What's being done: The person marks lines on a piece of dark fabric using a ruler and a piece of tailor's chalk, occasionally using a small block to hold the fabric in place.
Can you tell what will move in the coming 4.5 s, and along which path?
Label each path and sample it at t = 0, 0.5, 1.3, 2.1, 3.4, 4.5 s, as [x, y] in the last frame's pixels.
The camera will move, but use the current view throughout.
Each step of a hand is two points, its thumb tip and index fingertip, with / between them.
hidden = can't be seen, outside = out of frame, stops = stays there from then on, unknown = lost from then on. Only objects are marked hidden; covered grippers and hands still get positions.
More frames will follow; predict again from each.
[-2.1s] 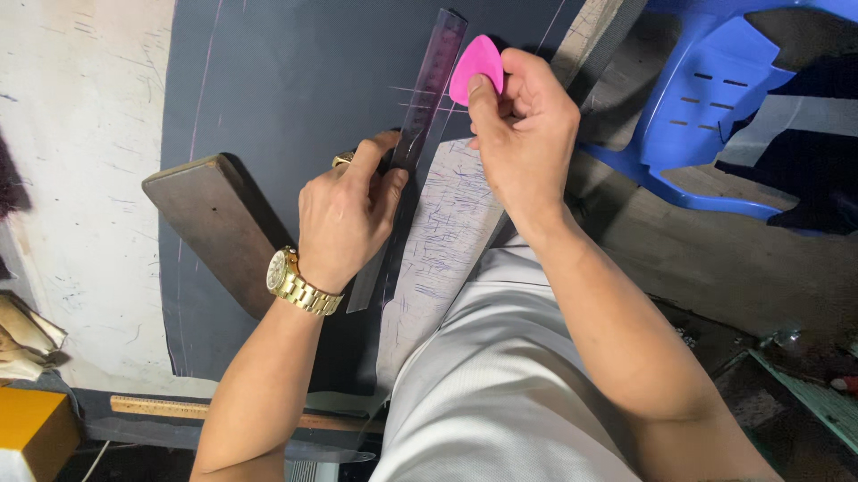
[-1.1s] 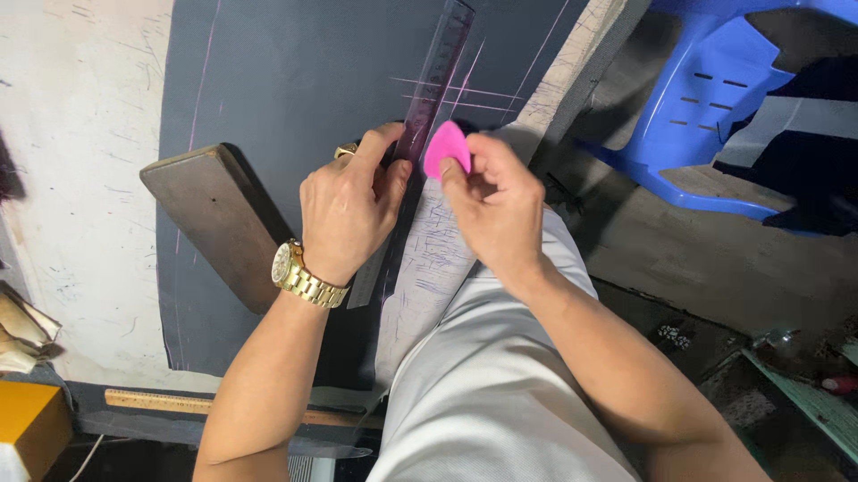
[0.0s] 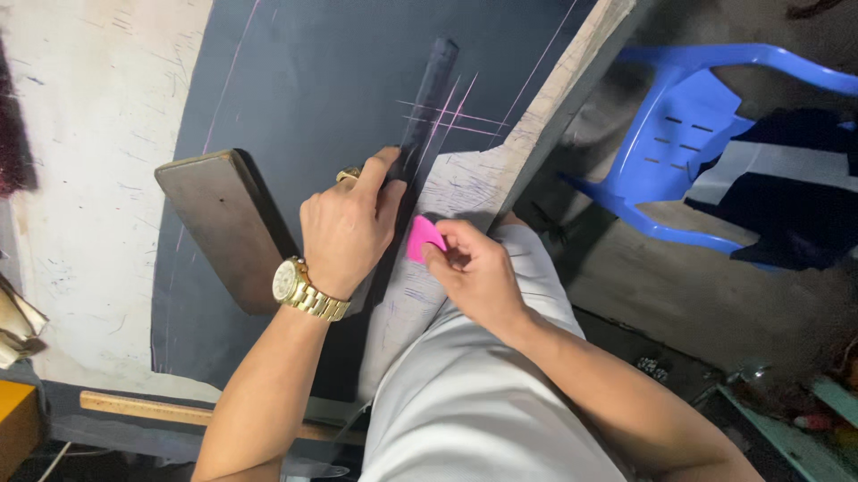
clear plastic ruler: [406, 166] [477, 219] [452, 104] [462, 107] [448, 103] [448, 104]
pink tailor's chalk: [425, 238] [617, 103] outside outside [424, 24] [577, 126]
left hand: [395, 184]/[393, 151] [458, 238]/[454, 237] [533, 136]/[472, 104] [536, 130]/[462, 101] [532, 136]/[461, 106] [529, 140]/[464, 111]
right hand: [429, 248]/[433, 233] [619, 128]/[629, 87] outside outside [433, 31]/[413, 5] [585, 129]/[571, 111]

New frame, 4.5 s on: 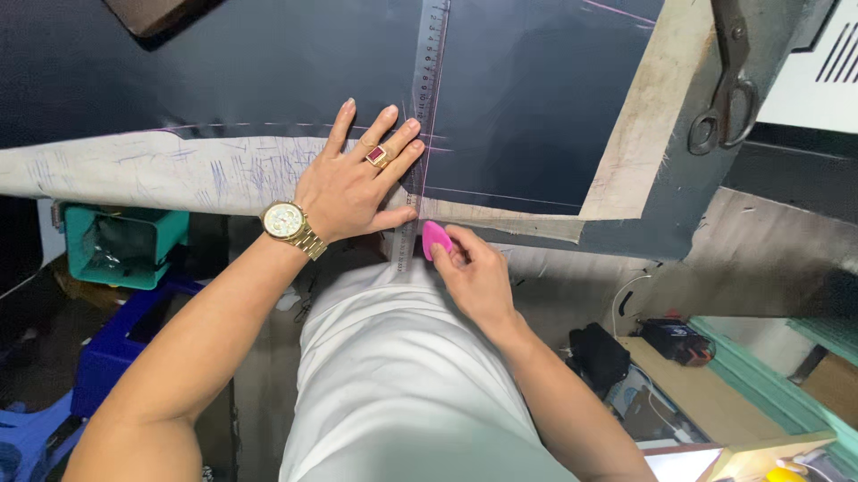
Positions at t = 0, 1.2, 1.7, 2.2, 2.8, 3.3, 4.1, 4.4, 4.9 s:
clear plastic ruler: [421, 131] [391, 219] [416, 227] [415, 225] [414, 227] [413, 226] [420, 181] stops
pink tailor's chalk: [436, 241] [546, 54] [545, 55] [543, 57] [543, 61] [537, 63] [498, 15] [464, 30] [455, 41]
left hand: [417, 209]/[422, 146] [397, 240]/[380, 222] [420, 242]/[404, 219] [418, 241]/[403, 217] [418, 239]/[402, 214] [418, 238]/[401, 215] [420, 196]/[408, 175] stops
right hand: [437, 247]/[444, 231] [554, 61]/[556, 50] [554, 62]/[556, 53] [553, 64]/[553, 58] [551, 67]/[554, 61] [547, 69]/[549, 66] [509, 24]/[507, 19] [471, 34]/[466, 26] [458, 47]/[454, 41]

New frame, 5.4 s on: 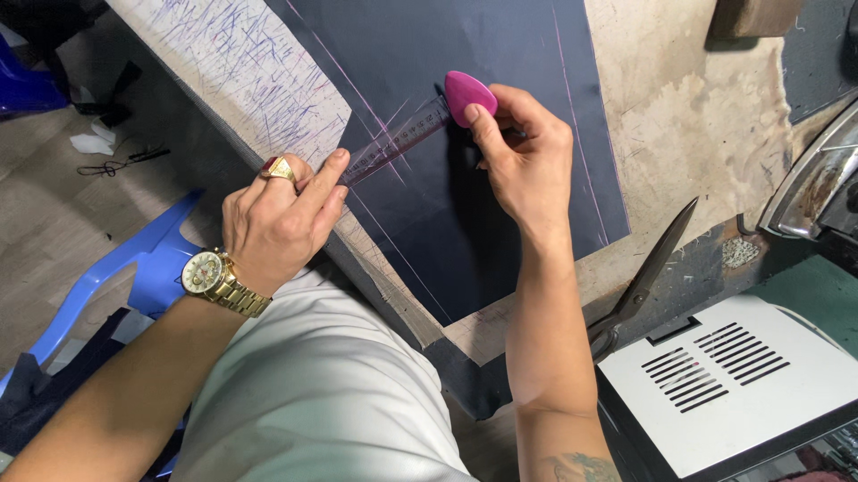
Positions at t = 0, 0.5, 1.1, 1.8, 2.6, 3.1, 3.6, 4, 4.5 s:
clear plastic ruler: [349, 174] [350, 174] [343, 179] [284, 188] [331, 191] [334, 184] [337, 181] [337, 180] [328, 184]
pink tailor's chalk: [469, 98] [524, 146] [559, 226] [535, 217] [493, 165] [468, 125] [449, 116] [450, 132] [498, 173]
left hand: [340, 184]/[343, 151] [337, 188]/[343, 155] [326, 190]/[338, 158] [273, 207]/[272, 179] [319, 203]/[327, 171] [325, 196]/[332, 163] stops
right hand: [469, 108]/[474, 94] [523, 157]/[528, 141] [559, 233]/[566, 224] [537, 225]/[544, 214] [498, 175]/[500, 164] [473, 132]/[477, 121] [451, 123]/[457, 112] [457, 135]/[461, 126] [502, 183]/[506, 174]

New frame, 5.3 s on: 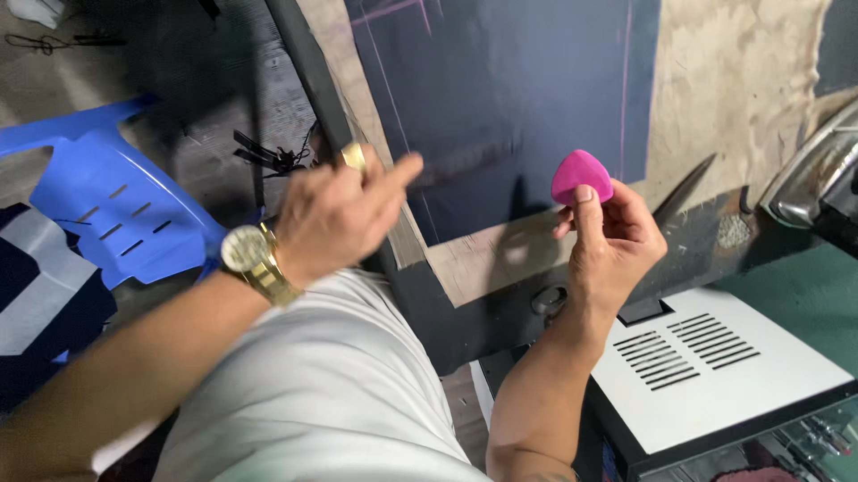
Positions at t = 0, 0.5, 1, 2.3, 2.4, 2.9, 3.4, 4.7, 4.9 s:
clear plastic ruler: [416, 174] [431, 232] [435, 233] [492, 98] [497, 99] [520, 115] [517, 112] stops
pink tailor's chalk: [581, 178] [550, 211] [556, 203] [594, 268] [582, 278] [537, 282] [535, 275] stops
left hand: [399, 182]/[416, 155] [419, 247]/[431, 222] [423, 247]/[432, 222] [493, 77]/outside [489, 98]/[500, 24] [502, 146]/[499, 61] [500, 141]/[496, 56] stops
right hand: [584, 183]/[586, 180] [553, 217]/[559, 208] [558, 211]/[564, 201] [592, 271]/[586, 269] [572, 279]/[570, 272] [531, 275]/[531, 277] [529, 271]/[530, 272] stops

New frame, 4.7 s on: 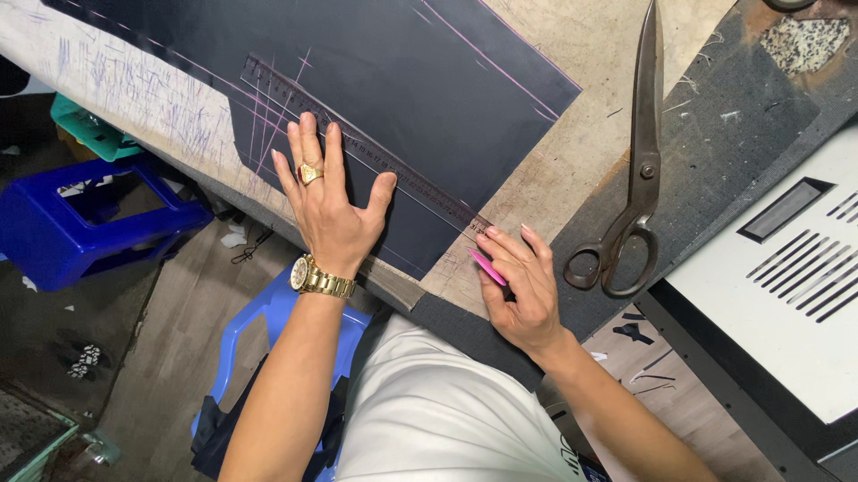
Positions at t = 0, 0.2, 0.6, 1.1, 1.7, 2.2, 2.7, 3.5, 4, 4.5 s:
clear plastic ruler: [367, 150] [367, 150] [365, 150] [363, 148] [356, 153] [355, 149] [354, 147] [356, 148] [357, 191] [345, 245]
pink tailor's chalk: [488, 268] [487, 268] [484, 266] [485, 266] [413, 186] [280, 47] [256, 57] [437, 183] [521, 237] [487, 289]
left hand: [395, 172]/[334, 124] [395, 171]/[334, 124] [394, 172]/[333, 125] [409, 177]/[332, 121] [403, 181]/[326, 124] [402, 183]/[326, 125] [402, 180]/[327, 128] [404, 180]/[329, 124] [397, 217]/[338, 160] [367, 259]/[286, 237]
right hand: [477, 269]/[483, 267] [476, 269]/[482, 266] [475, 268]/[479, 264] [480, 266]/[481, 261] [422, 224]/[422, 167] [281, 60]/[286, 60] [260, 60]/[260, 61] [438, 190]/[435, 183] [525, 253]/[529, 230] [492, 303]/[493, 283]

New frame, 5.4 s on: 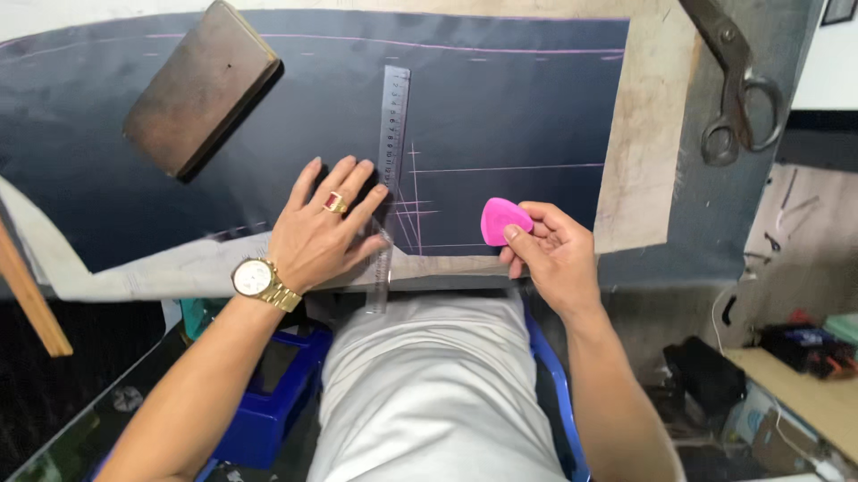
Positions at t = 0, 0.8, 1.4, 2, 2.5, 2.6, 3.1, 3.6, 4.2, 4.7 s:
clear plastic ruler: [387, 187] [395, 179] [397, 171] [396, 172] [397, 174] [397, 174] [403, 187] stops
pink tailor's chalk: [505, 221] [458, 184] [448, 175] [436, 158] [423, 147] [418, 170] [439, 216] [448, 197] stops
left hand: [387, 232]/[386, 186] [391, 241]/[398, 184] [391, 239]/[399, 182] [392, 242]/[397, 181] [395, 242]/[396, 181] [395, 241]/[396, 181] [399, 255]/[403, 193] stops
right hand: [508, 227]/[511, 208] [459, 192]/[472, 172] [447, 185]/[464, 165] [432, 168]/[448, 150] [421, 156]/[425, 147] [415, 179]/[418, 171] [436, 228]/[447, 212] [445, 209]/[459, 193] stops

